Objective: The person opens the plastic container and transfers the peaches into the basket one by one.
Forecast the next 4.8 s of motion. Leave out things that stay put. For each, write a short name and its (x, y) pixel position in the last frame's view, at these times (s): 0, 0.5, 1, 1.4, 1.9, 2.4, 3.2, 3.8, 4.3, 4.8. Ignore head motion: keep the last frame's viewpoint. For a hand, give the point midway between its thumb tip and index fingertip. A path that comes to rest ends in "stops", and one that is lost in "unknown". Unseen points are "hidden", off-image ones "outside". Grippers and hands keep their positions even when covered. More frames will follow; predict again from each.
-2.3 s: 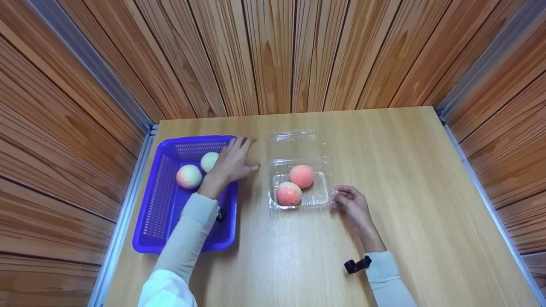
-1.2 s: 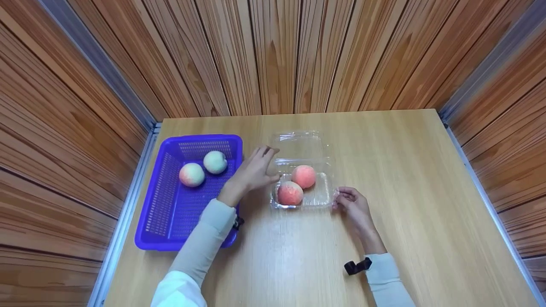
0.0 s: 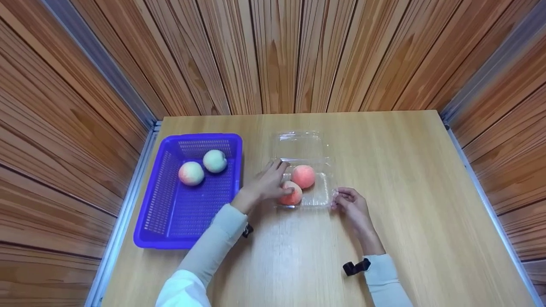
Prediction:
left hand: (295, 178) (297, 181) (299, 188) (302, 188) (301, 192) (299, 189) (299, 190) (299, 187) stops

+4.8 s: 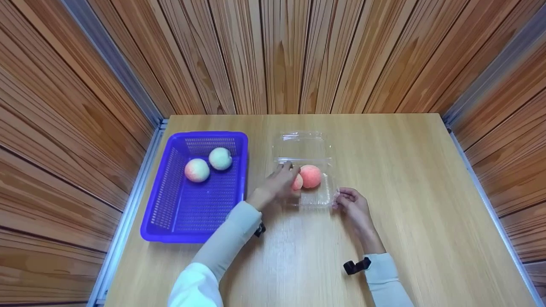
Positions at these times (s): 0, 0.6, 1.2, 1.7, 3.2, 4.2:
pink and cream peach: (291, 182) (289, 177) (283, 170) (282, 165) (271, 156) (267, 149)
left hand: (304, 182) (301, 177) (296, 169) (296, 164) (284, 155) (280, 151)

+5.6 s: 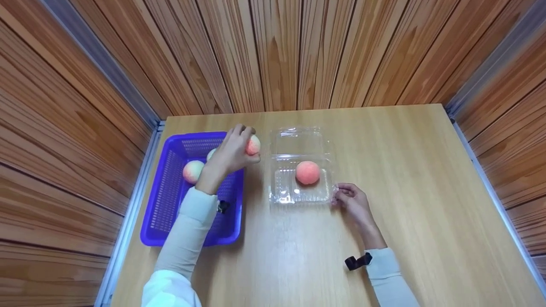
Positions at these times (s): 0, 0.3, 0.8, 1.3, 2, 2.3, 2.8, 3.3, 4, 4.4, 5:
pink and cream peach: (249, 145) (241, 147) (238, 148) (236, 148) (228, 149) (222, 155) (220, 159) (221, 167) (221, 173) (223, 176) (222, 179)
left hand: (260, 146) (253, 147) (249, 149) (249, 148) (239, 148) (233, 154) (231, 157) (233, 166) (232, 172) (233, 176) (232, 178)

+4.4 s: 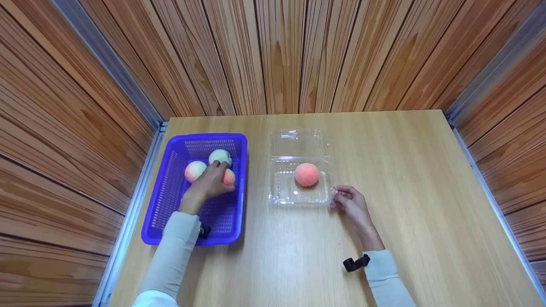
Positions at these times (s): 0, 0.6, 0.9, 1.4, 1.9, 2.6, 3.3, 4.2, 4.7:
left hand: (235, 177) (233, 179) (234, 180) (235, 180) (235, 179) (236, 178) (233, 178) (234, 171) (240, 165)

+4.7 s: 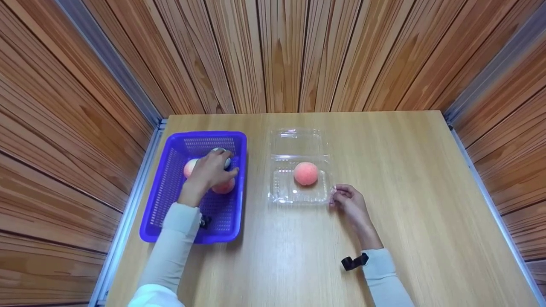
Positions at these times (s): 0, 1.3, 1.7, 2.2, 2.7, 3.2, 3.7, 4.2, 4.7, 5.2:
left hand: (240, 163) (253, 152) (257, 149) (266, 145) (276, 144) (286, 143) (293, 145) (300, 150) (305, 154) (308, 158)

